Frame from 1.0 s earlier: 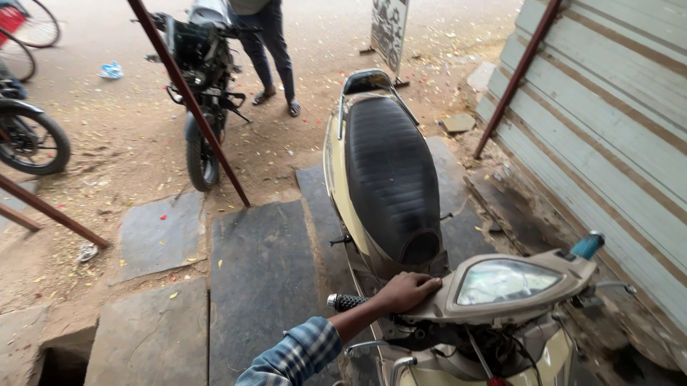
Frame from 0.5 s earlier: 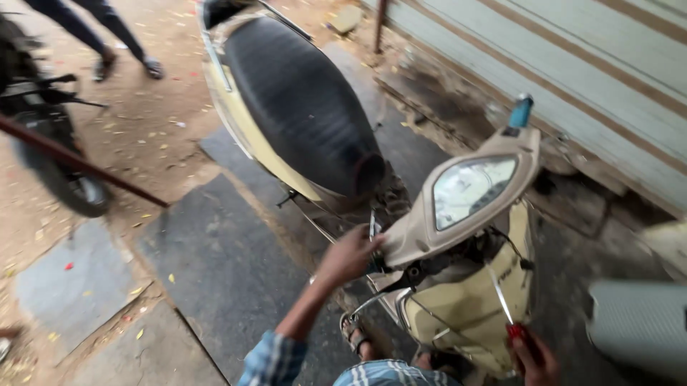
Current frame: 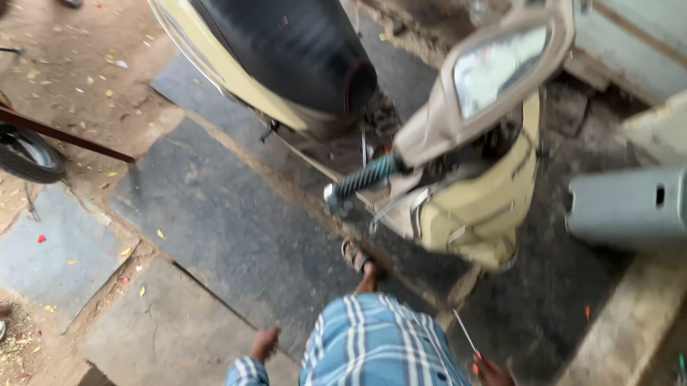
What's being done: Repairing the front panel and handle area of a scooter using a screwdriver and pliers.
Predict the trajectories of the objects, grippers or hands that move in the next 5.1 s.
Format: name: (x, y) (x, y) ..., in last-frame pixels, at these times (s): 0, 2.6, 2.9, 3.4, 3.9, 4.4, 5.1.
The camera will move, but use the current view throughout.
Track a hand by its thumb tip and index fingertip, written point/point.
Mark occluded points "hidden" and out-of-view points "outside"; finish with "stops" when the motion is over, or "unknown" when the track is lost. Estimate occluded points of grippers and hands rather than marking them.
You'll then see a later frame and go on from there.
red-handled screwdriver: (477, 355) (350, 191) (318, 215) (341, 257) (380, 329) (462, 310) (571, 268)
right hand: (467, 356)/(461, 359) (362, 177)/(363, 184) (319, 199)/(315, 203) unknown

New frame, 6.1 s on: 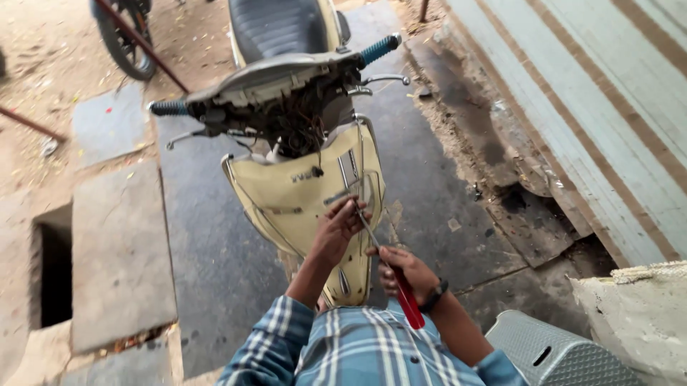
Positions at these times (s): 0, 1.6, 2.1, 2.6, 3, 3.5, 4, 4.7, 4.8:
red-handled screwdriver: (394, 267) hidden hidden (361, 218) (353, 171) (341, 155) (331, 153) stops
left hand: (347, 206)/(356, 199) (297, 185)/(309, 192) (305, 180)/(314, 189) (317, 160)/(320, 161) (337, 129)/(330, 124) (328, 120)/(322, 98) (324, 115)/(317, 91) stops

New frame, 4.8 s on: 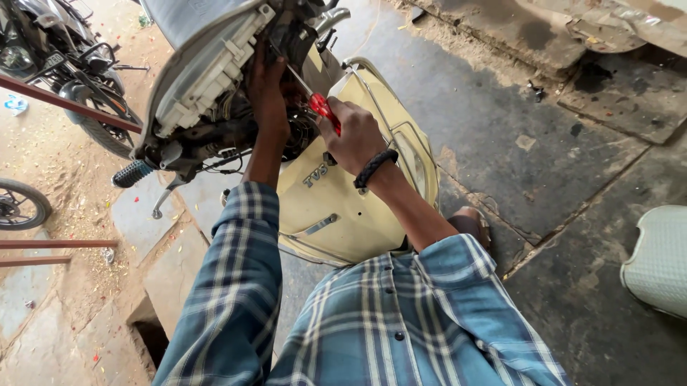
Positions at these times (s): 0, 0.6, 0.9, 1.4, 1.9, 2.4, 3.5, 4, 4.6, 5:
left hand: (281, 62)/(262, 38) (280, 67)/(266, 48) (280, 62)/(269, 49) (289, 62)/(297, 61) (295, 49)/(304, 57) (292, 53)/(299, 54) (280, 48)/(282, 54) (285, 55)/(288, 57) (286, 56)/(295, 62) (283, 55)/(296, 62)
right hand: (321, 118)/(327, 111) (315, 118)/(321, 102) (311, 113)/(318, 103) (332, 102)/(325, 107) (341, 102)/(342, 113) (340, 102)/(345, 113) (331, 114)/(338, 121) (332, 107)/(337, 122) (324, 110)/(329, 122) (336, 108)/(338, 123)

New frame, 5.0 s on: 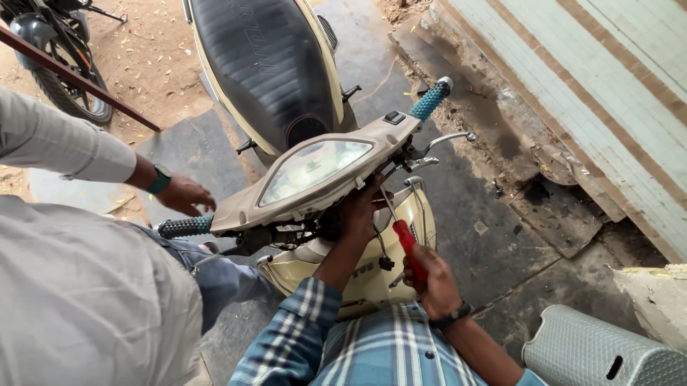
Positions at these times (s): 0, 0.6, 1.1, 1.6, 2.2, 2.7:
red-handled screwdriver: (399, 226) (400, 225) (397, 228) (396, 229) (395, 231) (421, 224)
left hand: (379, 178)/(380, 178) (378, 175)/(375, 173) (374, 176)/(369, 175) (407, 107)/(386, 96) (395, 118)/(370, 125) (387, 117)/(367, 137)
right hand: (421, 247)/(410, 250) (419, 239)/(405, 244) (416, 234)/(402, 245) (404, 253)/(398, 242) (397, 248)/(393, 244) (421, 260)/(431, 234)

